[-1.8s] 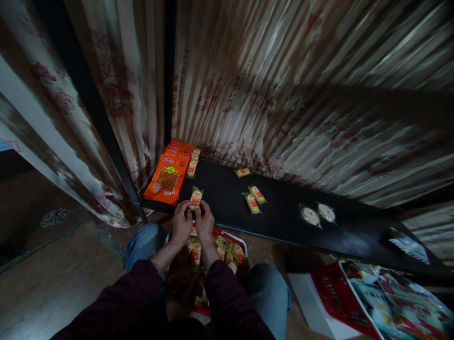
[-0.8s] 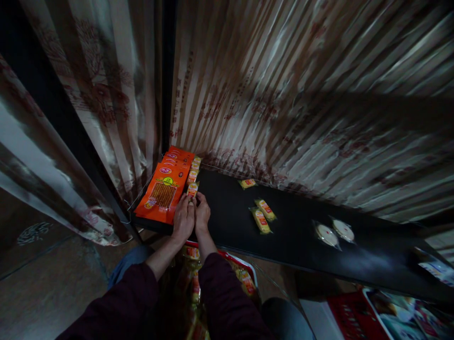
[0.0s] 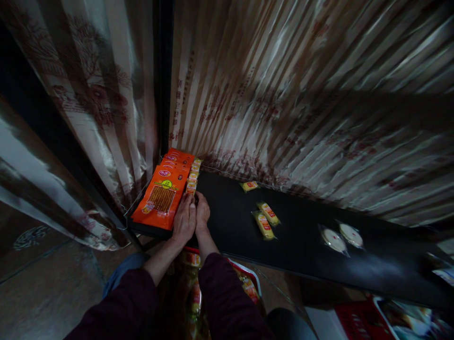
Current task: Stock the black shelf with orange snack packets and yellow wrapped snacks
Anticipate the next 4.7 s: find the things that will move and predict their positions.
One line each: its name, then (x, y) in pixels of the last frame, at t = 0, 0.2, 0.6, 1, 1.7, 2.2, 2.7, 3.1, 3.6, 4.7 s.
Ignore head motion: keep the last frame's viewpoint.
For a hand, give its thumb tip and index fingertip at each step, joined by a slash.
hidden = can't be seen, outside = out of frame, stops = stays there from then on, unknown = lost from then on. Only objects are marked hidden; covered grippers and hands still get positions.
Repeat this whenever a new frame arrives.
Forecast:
left hand: (192, 205)/(194, 196) (192, 205)/(193, 196) (192, 204)/(193, 196) (192, 204)/(194, 196) (192, 207)/(193, 196) (196, 235)/(203, 227) (197, 275)/(203, 262) (188, 299)/(196, 280) (182, 300)/(187, 273) (207, 308)/(207, 282)
right hand: (194, 200)/(194, 193) (194, 201)/(194, 193) (194, 200)/(193, 193) (194, 200)/(193, 193) (197, 203)/(196, 195) (202, 231)/(196, 218) (202, 265)/(196, 244) (204, 294)/(198, 278) (198, 297)/(194, 278) (220, 298)/(221, 275)

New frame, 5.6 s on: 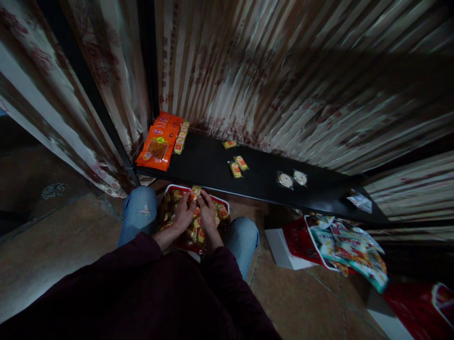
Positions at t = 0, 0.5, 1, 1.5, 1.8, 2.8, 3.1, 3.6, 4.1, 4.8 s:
yellow wrapped snack with red label: (194, 195) (194, 192) (193, 190) (195, 192) (192, 193) (193, 193) (191, 190) (188, 187) (186, 177) (182, 161)
right hand: (199, 197)/(200, 190) (196, 196)/(198, 189) (202, 194)/(201, 189) (201, 196)/(198, 192) (198, 197)/(195, 193) (199, 197)/(196, 196) (196, 194)/(193, 192) (188, 191)/(190, 187) (188, 182)/(188, 178) (183, 167)/(184, 162)

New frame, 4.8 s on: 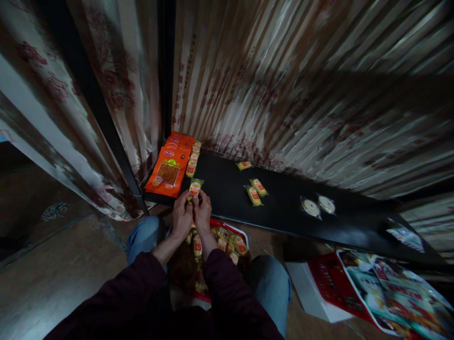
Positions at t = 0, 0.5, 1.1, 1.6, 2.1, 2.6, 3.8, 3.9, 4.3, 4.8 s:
yellow wrapped snack with red label: (195, 189) (193, 180) (190, 175) (189, 175) (189, 173) (189, 174) (189, 178) stops
left hand: (189, 204)/(192, 193) (188, 195)/(191, 185) (189, 191)/(190, 180) (190, 189)/(191, 180) (190, 187)/(191, 178) (191, 189)/(191, 179) (215, 245)/(219, 235) (217, 245)/(221, 233) (217, 244)/(224, 232) (214, 243)/(220, 233)
right hand: (197, 196)/(197, 190) (195, 187)/(196, 182) (191, 182)/(193, 177) (193, 183)/(195, 175) (194, 182)/(194, 174) (195, 184)/(196, 178) (232, 243)/(229, 233) (235, 246)/(233, 235) (231, 249)/(229, 237) (232, 250)/(230, 236)

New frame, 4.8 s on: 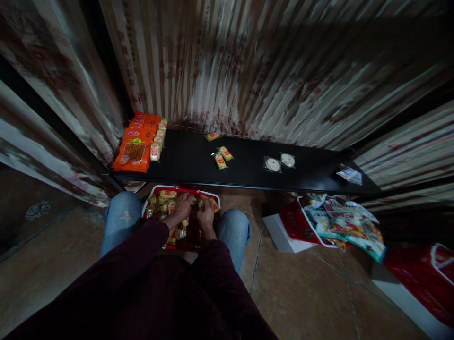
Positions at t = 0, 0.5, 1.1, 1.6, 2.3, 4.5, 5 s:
yellow wrapped snack with red label: hidden (196, 202) (199, 196) (196, 196) (194, 196) (180, 190) (179, 188)
right hand: (203, 208)/(201, 198) (204, 205)/(200, 198) (206, 202)/(207, 194) (200, 200)/(200, 195) (198, 200)/(198, 193) (186, 202)/(184, 194) (183, 198)/(182, 191)

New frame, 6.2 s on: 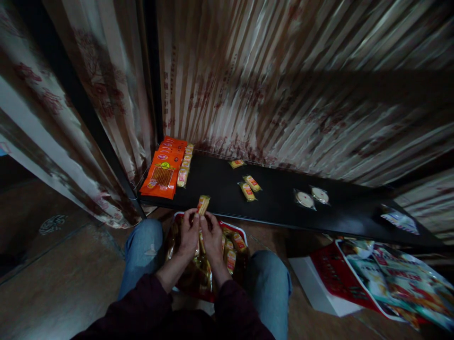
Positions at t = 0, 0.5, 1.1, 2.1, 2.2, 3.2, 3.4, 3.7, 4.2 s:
yellow wrapped snack with red label: (202, 206) (196, 202) (190, 193) (183, 183) stops
left hand: (199, 214)/(198, 212) (192, 214)/(193, 208) (185, 205)/(186, 196) (179, 193)/(180, 184) stops
right hand: (203, 217)/(202, 213) (197, 212)/(197, 206) (193, 201)/(191, 195) (186, 192)/(185, 185) stops

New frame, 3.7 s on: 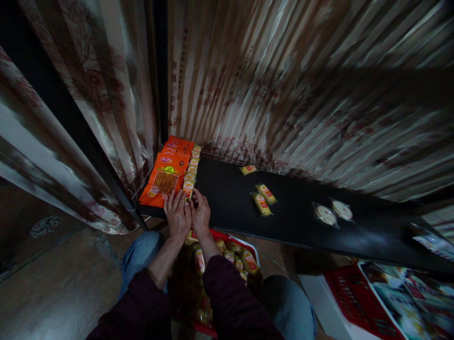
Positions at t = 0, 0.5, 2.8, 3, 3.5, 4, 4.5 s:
yellow wrapped snack with red label: hidden hidden (206, 255) (205, 256) (211, 255) (219, 259) (219, 256)
left hand: (186, 204)/(187, 193) (187, 205)/(188, 193) (200, 259)/(203, 255) (201, 257)/(203, 255) (207, 249)/(207, 249) (216, 252)/(213, 247) (215, 248)/(212, 248)
right hand: (192, 201)/(192, 190) (191, 202)/(192, 191) (212, 270)/(204, 253) (211, 268)/(205, 252) (214, 268)/(215, 249) (219, 271)/(220, 251) (225, 268)/(223, 249)

